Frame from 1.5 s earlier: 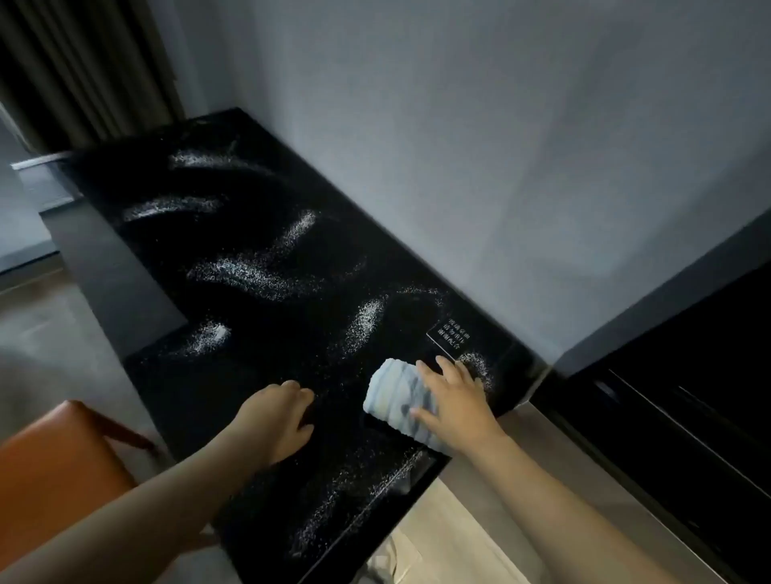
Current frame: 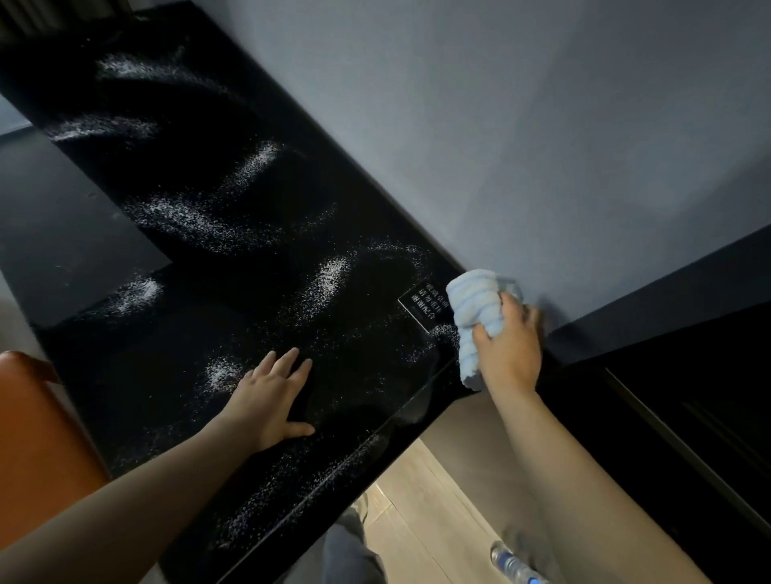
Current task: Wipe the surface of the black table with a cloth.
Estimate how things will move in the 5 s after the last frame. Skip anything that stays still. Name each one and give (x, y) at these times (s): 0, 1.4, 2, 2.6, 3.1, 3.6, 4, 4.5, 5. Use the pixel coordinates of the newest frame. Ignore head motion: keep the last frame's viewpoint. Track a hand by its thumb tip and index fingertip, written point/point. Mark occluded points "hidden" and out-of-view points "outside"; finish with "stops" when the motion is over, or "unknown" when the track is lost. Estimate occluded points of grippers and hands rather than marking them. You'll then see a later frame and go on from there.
blue and white striped cloth: (481, 320) (443, 368) (388, 416) (335, 468) (316, 488) (255, 543) outside outside outside
left hand: (319, 427)/(310, 350) (298, 447)/(304, 356) (222, 513)/(236, 421) (182, 552)/(205, 445) (181, 556)/(205, 445) (176, 553)/(180, 458) outside/(107, 531) outside/(61, 573) outside/(72, 527)
right hand: (478, 327)/(501, 295) (442, 376)/(460, 348) (389, 427)/(411, 395) (336, 477)/(362, 440) (316, 498)/(342, 457) (260, 550)/(290, 502) outside/(244, 543) outside outside/(282, 546)

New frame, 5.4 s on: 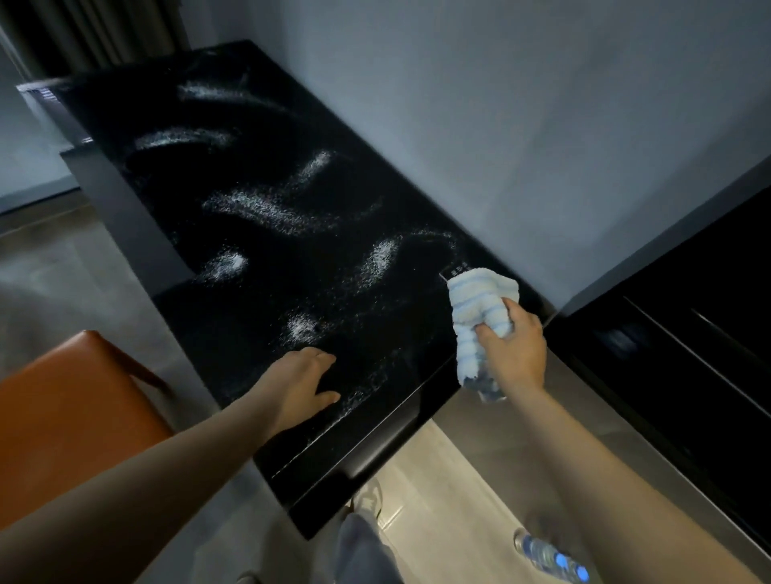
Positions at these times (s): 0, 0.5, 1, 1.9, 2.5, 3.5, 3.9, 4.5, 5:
blue and white striped cloth: (482, 323) (495, 272) (496, 278) (457, 310) (405, 349) (317, 419) (271, 452) (309, 403) (451, 300)
left hand: (340, 392)/(335, 349) (383, 353)/(374, 298) (376, 360)/(373, 301) (377, 360)/(374, 300) (304, 395)/(299, 332) (239, 410)/(255, 364) (194, 431)/(207, 380) (183, 409)/(191, 363) (313, 364)/(301, 311)
right hand: (482, 324)/(486, 305) (499, 271)/(506, 255) (499, 280)/(501, 261) (459, 315)/(465, 292) (407, 352)/(411, 326) (320, 429)/(325, 393) (270, 466)/(279, 423) (316, 408)/(322, 378) (454, 299)/(449, 290)

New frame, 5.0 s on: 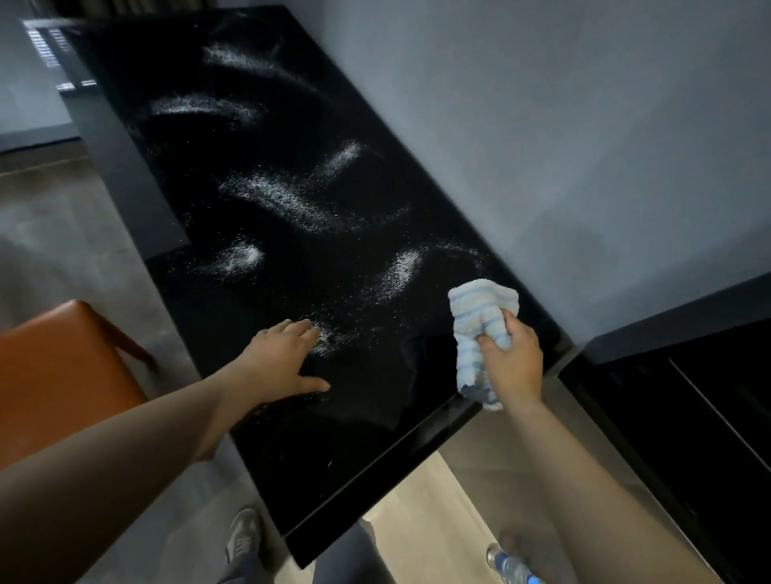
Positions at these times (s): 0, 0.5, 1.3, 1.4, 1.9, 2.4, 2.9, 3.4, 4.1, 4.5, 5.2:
blue and white striped cloth: (482, 334) (515, 290) (482, 276) (475, 280) (442, 304) (408, 324) (367, 350) (312, 383) (211, 444) (230, 409) (485, 293)
left hand: (329, 385)/(319, 322) (373, 359)/(350, 282) (369, 362)/(347, 281) (369, 362)/(348, 281) (365, 349)/(344, 279) (299, 380)/(289, 304) (259, 376)/(264, 311) (216, 380)/(226, 327) (121, 415)/(135, 362) (123, 403)/(138, 351) (327, 357)/(316, 296)
right hand: (485, 333)/(480, 321) (520, 289)/(522, 280) (485, 279)/(483, 264) (481, 285)/(482, 266) (447, 310)/(453, 285) (413, 330)/(419, 304) (371, 358)/(378, 327) (313, 395)/(324, 357) (213, 456)/(225, 412) (234, 419)/(247, 378) (488, 295)/(483, 287)

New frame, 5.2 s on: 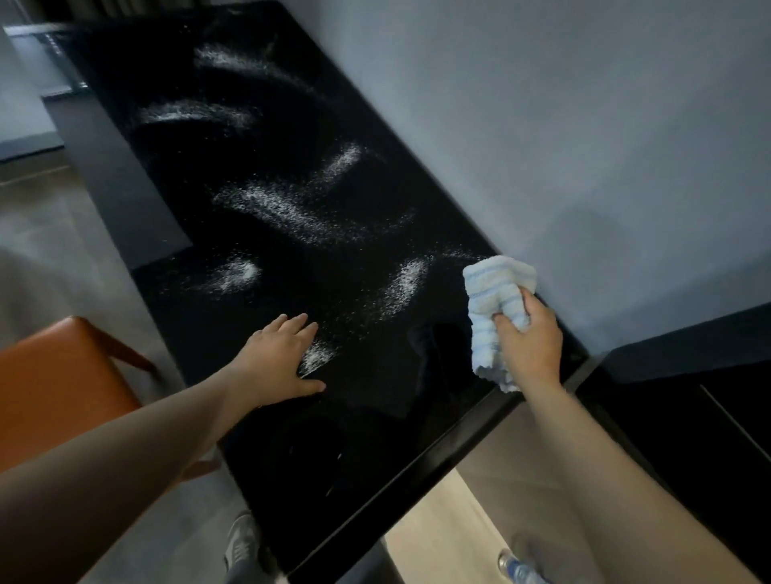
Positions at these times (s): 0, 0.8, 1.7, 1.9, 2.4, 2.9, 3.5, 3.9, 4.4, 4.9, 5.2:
blue and white striped cloth: (496, 312) (492, 256) (445, 276) (428, 286) (392, 309) (356, 334) (296, 375) (256, 400) (155, 440) (306, 323) (398, 273)
left hand: (328, 384)/(316, 316) (355, 318)/(335, 270) (354, 320)/(334, 271) (352, 318)/(335, 271) (283, 339)/(282, 301) (212, 371)/(225, 329) (207, 372)/(219, 328) (140, 408)/(152, 358) (54, 430)/(78, 369) (160, 357)/(176, 307) (245, 313)/(255, 272)
right hand: (500, 313)/(494, 305) (498, 259)/(495, 241) (449, 282)/(447, 258) (433, 291)/(432, 266) (395, 314)/(397, 287) (358, 341)/(359, 311) (296, 385)/(299, 348) (252, 409)/(259, 371) (166, 442)/(168, 403) (316, 319)/(310, 307) (402, 272)/(401, 261)

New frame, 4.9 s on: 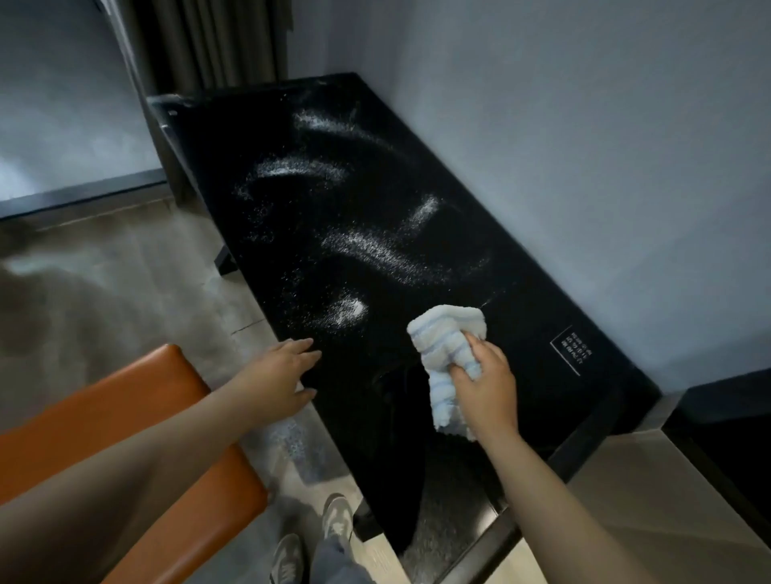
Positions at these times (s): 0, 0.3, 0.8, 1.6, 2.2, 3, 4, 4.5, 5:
blue and white striped cloth: (447, 358) (510, 314) (536, 273) (528, 268) (493, 286) (449, 313) (370, 364) (319, 399) (317, 368)
left hand: (319, 385)/(324, 341) (381, 347)/(382, 311) (401, 314)/(398, 281) (389, 325)/(389, 282) (391, 326)/(389, 282) (341, 343)/(329, 286) (299, 348)/(290, 301) (241, 363)/(239, 317) (219, 350)/(218, 303)
right hand: (456, 355)/(450, 343) (515, 314)/(511, 304) (543, 274)/(544, 257) (536, 259)/(527, 265) (498, 292)/(498, 273) (451, 320)/(453, 298) (370, 374)/(374, 346) (319, 412)/(323, 376) (326, 380)/(331, 347)

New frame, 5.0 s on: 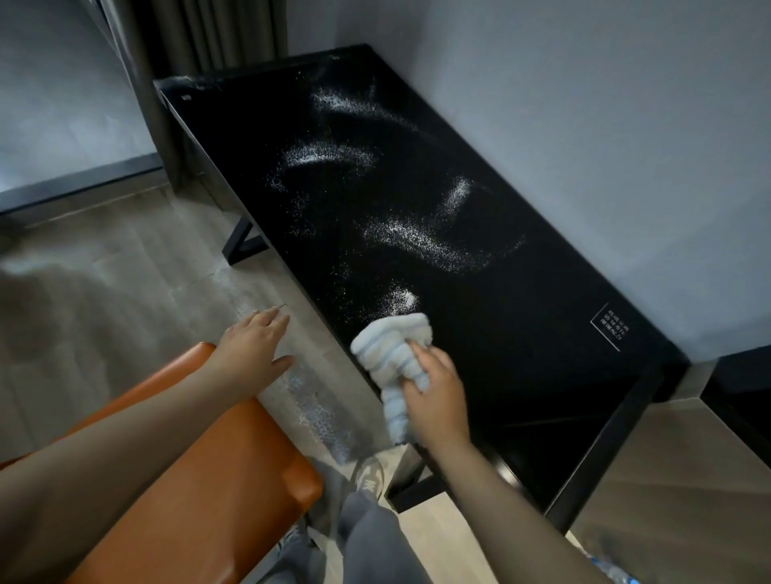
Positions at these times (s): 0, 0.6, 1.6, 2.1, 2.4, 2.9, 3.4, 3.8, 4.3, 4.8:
blue and white striped cloth: (394, 365) (540, 259) (536, 225) (504, 238) (485, 248) (456, 266) (426, 287) (400, 308) (365, 338) (344, 342)
left hand: (297, 353)/(287, 305) (403, 289)/(386, 257) (432, 275)/(427, 219) (433, 265)/(426, 218) (397, 277)/(388, 234) (348, 294)/(336, 249) (338, 307)/(331, 257) (328, 302)/(329, 257) (316, 288)/(326, 255) (280, 302)/(278, 270)
right hand: (406, 375)/(406, 342) (546, 258)/(546, 245) (542, 226)/(538, 213) (508, 241)/(509, 224) (488, 254)/(490, 234) (459, 273)/(459, 251) (429, 296)/(430, 271) (403, 317)/(402, 290) (367, 347)/(365, 319) (357, 342)/(355, 313)

